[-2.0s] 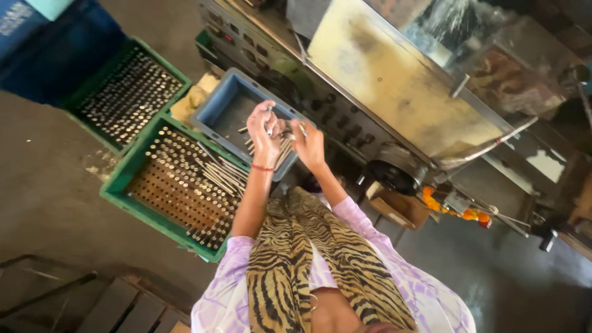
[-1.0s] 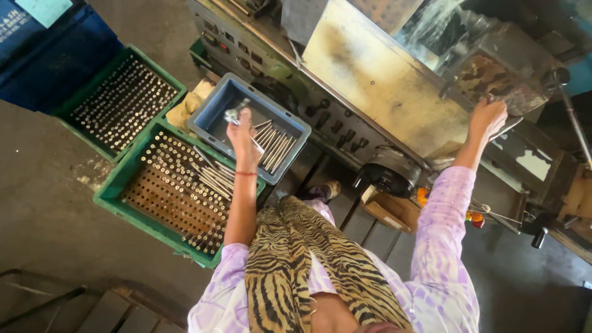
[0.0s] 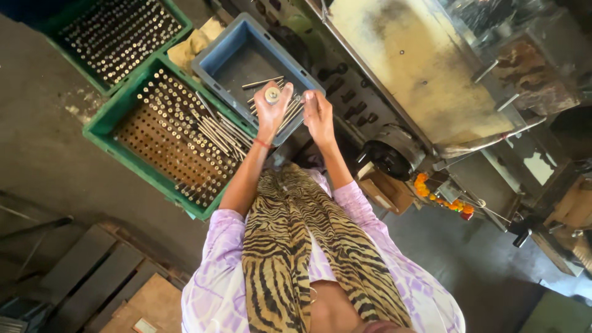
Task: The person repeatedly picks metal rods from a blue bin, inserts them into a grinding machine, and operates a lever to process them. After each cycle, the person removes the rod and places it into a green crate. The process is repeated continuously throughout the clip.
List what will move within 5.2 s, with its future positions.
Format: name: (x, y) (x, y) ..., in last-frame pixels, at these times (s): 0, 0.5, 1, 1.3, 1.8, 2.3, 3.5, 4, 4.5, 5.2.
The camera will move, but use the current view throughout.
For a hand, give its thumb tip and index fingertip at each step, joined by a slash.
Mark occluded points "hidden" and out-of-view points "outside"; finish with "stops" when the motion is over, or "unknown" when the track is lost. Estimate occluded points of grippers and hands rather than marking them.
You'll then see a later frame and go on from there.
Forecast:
small steel clamp collar: (272, 94) (267, 97) (331, 89) (330, 112) (316, 116) (333, 110) (330, 124) (356, 88) (388, 99) (411, 77)
small hex key: (306, 97) (298, 101) (350, 101) (350, 126) (337, 128) (351, 122) (338, 127) (364, 107) (392, 122) (417, 106)
steel rod: (272, 96) (268, 99) (255, 134) hidden hidden hidden hidden hidden hidden hidden
steel rod: hidden hidden hidden hidden (195, 134) (195, 102) (323, 125) (348, 98) (381, 104) (391, 98)
left hand: (290, 85)/(280, 101) (283, 86)/(282, 98) (266, 125)/(266, 120) (204, 131)/(206, 127) (206, 149)/(214, 144) (205, 105)/(205, 104) (332, 135)/(338, 117) (364, 99)/(359, 96) (396, 111)/(392, 102) (418, 88)/(411, 86)
right hand: (310, 94)/(304, 101) (290, 98)/(290, 94) (354, 104)/(353, 100) (351, 127)/(350, 123) (337, 128)/(338, 124) (350, 122)/(350, 119) (344, 115)/(342, 130) (367, 107)/(370, 106) (394, 124)/(392, 121) (413, 112)/(424, 128)

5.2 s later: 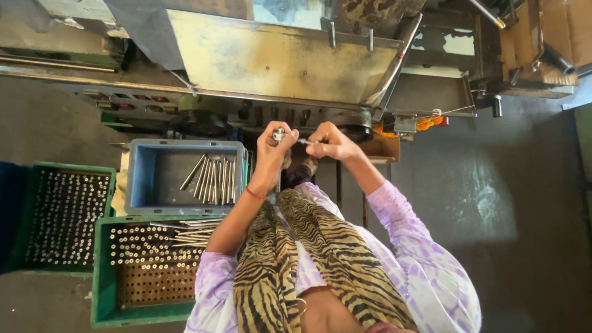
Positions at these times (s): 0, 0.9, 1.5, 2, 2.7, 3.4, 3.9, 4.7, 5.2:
machine lever with steel handle: (485, 10) outside outside outside outside outside outside stops
small steel clamp collar: (278, 136) outside outside outside outside outside outside hidden hidden
small steel clamp collar: hidden hidden outside outside outside outside outside (196, 122) (183, 169)
small hex key: (308, 142) hidden hidden hidden hidden hidden hidden (231, 106) (197, 149)
steel rod: (278, 162) outside outside outside outside outside outside hidden hidden
steel rod: hidden outside outside outside outside outside outside (205, 130) (199, 165)
left hand: (295, 133)/(288, 135) outside outside outside outside outside outside (208, 108)/(207, 124) (183, 151)/(182, 169)
right hand: (307, 151)/(329, 152) outside outside outside outside outside (401, 91)/(399, 96) (236, 104)/(234, 114) (194, 141)/(200, 151)

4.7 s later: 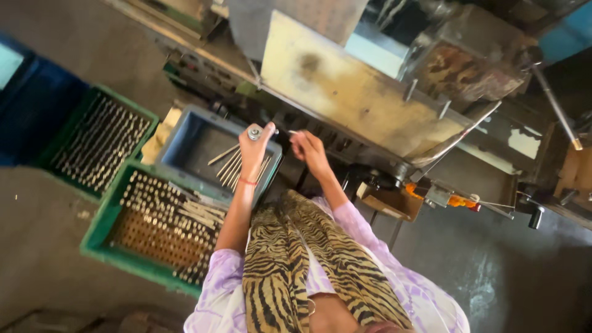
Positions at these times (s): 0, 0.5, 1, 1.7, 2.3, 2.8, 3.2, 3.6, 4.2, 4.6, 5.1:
small steel clamp collar: (254, 133) (223, 173) (204, 170) (261, 156) (261, 185) (236, 196) (257, 219) (242, 204) (243, 231) (241, 238) (242, 244)
small hex key: (293, 132) (244, 160) (230, 172) (284, 161) (284, 187) (259, 195) (274, 210) (272, 206) (272, 235) (265, 263) (275, 251)
steel rod: (254, 135) (235, 166) (221, 159) (225, 211) hidden hidden hidden hidden hidden hidden hidden
steel rod: hidden hidden hidden hidden (169, 220) (241, 221) (248, 231) (238, 233) (242, 236) (241, 264) (238, 271)
left hand: (270, 125)/(263, 139) (232, 157)/(223, 173) (214, 158)/(218, 170) (217, 215)/(216, 212) (172, 211)/(172, 210) (246, 201)/(241, 186) (266, 227)/(260, 214) (260, 203)/(255, 203) (267, 231)/(258, 227) (260, 237)/(255, 234) (261, 243)/(256, 243)
right hand: (299, 132)/(293, 141) (245, 151)/(245, 162) (222, 173)/(224, 165) (287, 164)/(288, 158) (283, 188)/(286, 183) (261, 199)/(261, 191) (281, 205)/(274, 209) (275, 210)/(279, 205) (271, 243)/(274, 228) (262, 280)/(285, 271) (274, 263)/(295, 265)

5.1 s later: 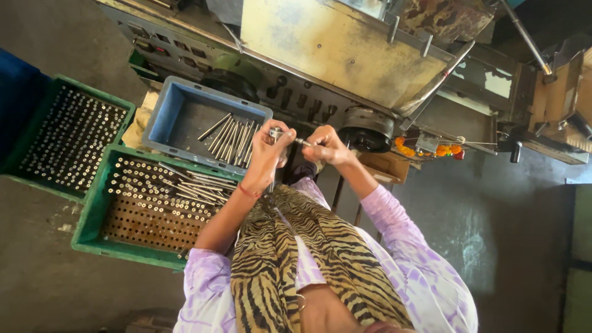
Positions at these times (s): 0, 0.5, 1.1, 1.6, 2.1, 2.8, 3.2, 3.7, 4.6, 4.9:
machine lever with steel handle: (525, 37) (525, 37) (525, 37) (525, 37) outside (531, 10) stops
small steel clamp collar: (276, 133) (268, 137) (207, 146) (286, 52) outside outside outside outside outside outside
steel rod: (274, 164) (267, 170) (223, 166) (281, 89) outside outside outside outside outside outside
left hand: (292, 133)/(287, 134) (263, 126)/(262, 142) (198, 141)/(207, 146) (282, 48)/(281, 51) outside outside outside outside outside outside
right hand: (307, 150)/(325, 155) (292, 154)/(305, 158) (315, 145)/(326, 152) (412, 51)/(419, 62) outside outside/(567, 14) stops

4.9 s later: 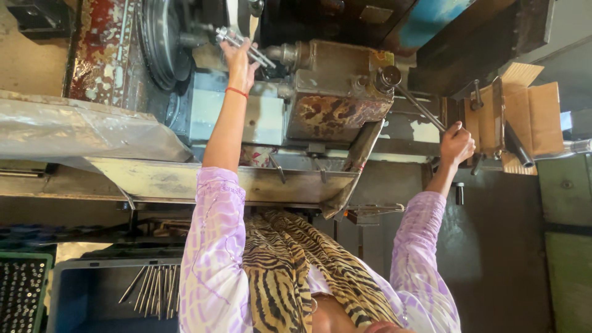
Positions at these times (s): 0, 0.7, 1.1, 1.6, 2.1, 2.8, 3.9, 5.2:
machine lever with steel handle: (421, 108) (422, 107) (423, 108) (419, 113) (435, 120) stops
small steel clamp collar: (221, 35) (215, 46) (210, 42) (201, 46) (188, 31) (135, 276) outside outside
small steel clamp collar: (228, 32) (223, 44) (217, 40) (208, 42) hidden hidden hidden hidden
steel rod: (244, 51) (240, 58) (236, 53) (228, 50) (223, 51) (160, 239) (129, 304) hidden
steel rod: (253, 51) (249, 56) (243, 52) (237, 47) (241, 54) hidden hidden hidden
left hand: (249, 32)/(233, 24) (244, 40)/(226, 35) (241, 39)/(217, 33) (231, 32)/(202, 29) (216, 31)/(208, 34) (155, 267)/(146, 277) outside outside
right hand: (461, 112)/(455, 127) (462, 111)/(456, 127) (461, 112)/(456, 127) (451, 119)/(448, 130) (401, 205)/(394, 202) (244, 245)/(240, 240) outside outside

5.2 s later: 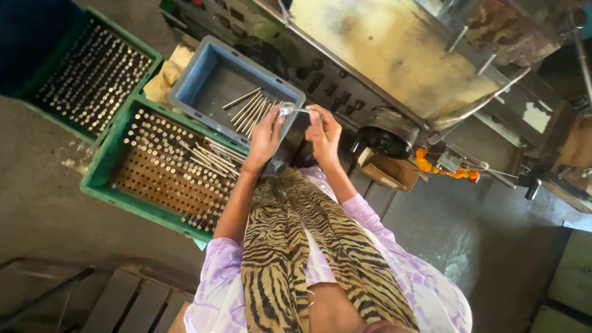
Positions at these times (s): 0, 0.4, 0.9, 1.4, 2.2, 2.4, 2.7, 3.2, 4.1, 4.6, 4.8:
small steel clamp collar: (286, 109) (297, 121) (314, 129) (313, 125) (330, 149) (330, 141) (331, 145) (332, 146) (223, 120) (297, 64) (378, 19)
small hex key: (307, 111) (319, 120) (330, 124) (337, 133) (354, 160) (352, 154) (356, 166) (356, 162) hidden hidden hidden
steel rod: (278, 127) (294, 131) (310, 135) (303, 156) (319, 175) (317, 171) (323, 175) (319, 173) (237, 145) (300, 97) (366, 58)
left hand: (280, 118)/(278, 104) (308, 125)/(304, 109) (329, 134)/(321, 123) (328, 130)/(323, 127) (349, 154)/(343, 149) (346, 147)/(340, 145) (346, 150)/(342, 145) (349, 151)/(341, 150) (216, 113)/(223, 125) (295, 53)/(291, 71) (384, 15)/(378, 16)
right hand: (313, 114)/(308, 109) (331, 123)/(321, 120) (343, 117)/(339, 137) (339, 139)/(346, 135) (355, 166)/(353, 156) (348, 157)/(353, 149) (355, 182)/(365, 182) (363, 169)/(368, 178) (357, 158)/(364, 167) (426, 95)/(433, 108) (511, 65)/(510, 75)

